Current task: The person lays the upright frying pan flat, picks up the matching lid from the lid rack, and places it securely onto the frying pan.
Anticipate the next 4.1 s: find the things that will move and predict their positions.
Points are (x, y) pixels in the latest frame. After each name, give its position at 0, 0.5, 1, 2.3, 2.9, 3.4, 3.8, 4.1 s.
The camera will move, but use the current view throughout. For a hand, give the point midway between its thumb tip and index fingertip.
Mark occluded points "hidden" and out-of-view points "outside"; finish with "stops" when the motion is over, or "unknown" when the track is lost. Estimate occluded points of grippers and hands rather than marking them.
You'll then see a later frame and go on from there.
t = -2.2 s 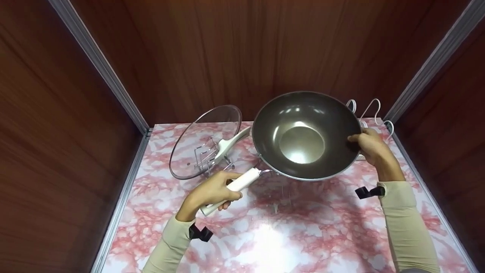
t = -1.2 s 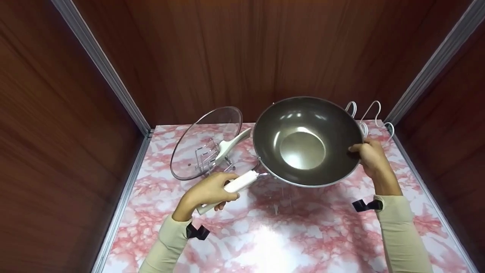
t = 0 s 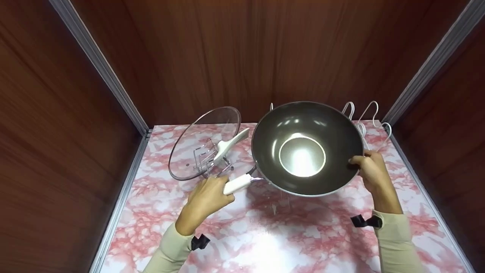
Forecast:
dark frying pan with white handle: (307, 149) (306, 154) (305, 158) (308, 172) (308, 176) (308, 181) (308, 183) (308, 185)
left hand: (232, 191) (229, 193) (227, 195) (228, 202) (229, 203) (230, 206) stops
right hand: (353, 155) (352, 161) (349, 166) (351, 183) (349, 187) (348, 192) (350, 195) (347, 198)

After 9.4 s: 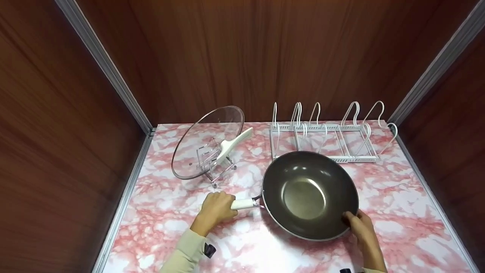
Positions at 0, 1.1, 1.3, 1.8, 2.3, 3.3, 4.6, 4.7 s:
left hand: (235, 207) (237, 206) (237, 205) (241, 203) (240, 197) (233, 184) (217, 171) (216, 171)
right hand: (349, 207) (357, 200) (359, 198) (363, 190) (356, 181) (334, 167) (302, 156) (300, 155)

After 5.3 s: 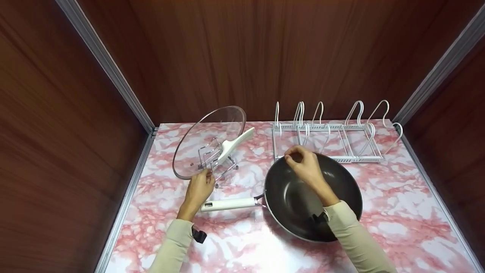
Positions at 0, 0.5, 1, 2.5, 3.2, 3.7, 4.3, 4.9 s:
right hand: (290, 153) (281, 152) (270, 150) (250, 142) (239, 142) stops

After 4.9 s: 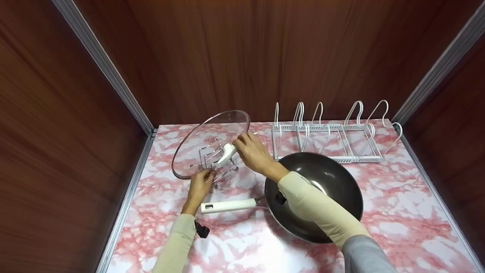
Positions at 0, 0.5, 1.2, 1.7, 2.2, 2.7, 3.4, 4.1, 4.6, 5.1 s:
glass lid with white handle: (211, 144) (210, 143) (211, 144) (212, 145) (212, 145) (211, 143) (211, 142) (211, 138) (212, 134) (213, 130)

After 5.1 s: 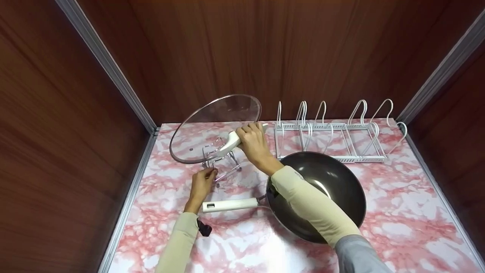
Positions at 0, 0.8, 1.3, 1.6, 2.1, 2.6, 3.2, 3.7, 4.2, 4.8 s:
glass lid with white handle: (215, 129) (220, 126) (221, 124) (223, 124) (227, 122) (231, 122) (235, 122) (239, 122) (242, 122) (249, 123)
left hand: (220, 168) (220, 167) (220, 168) (220, 168) (220, 168) (218, 167) (215, 170) (232, 184) (241, 203) (236, 209)
right hand: (242, 137) (245, 133) (247, 132) (250, 131) (254, 130) (256, 129) (262, 131) (268, 132) (271, 133) (276, 134)

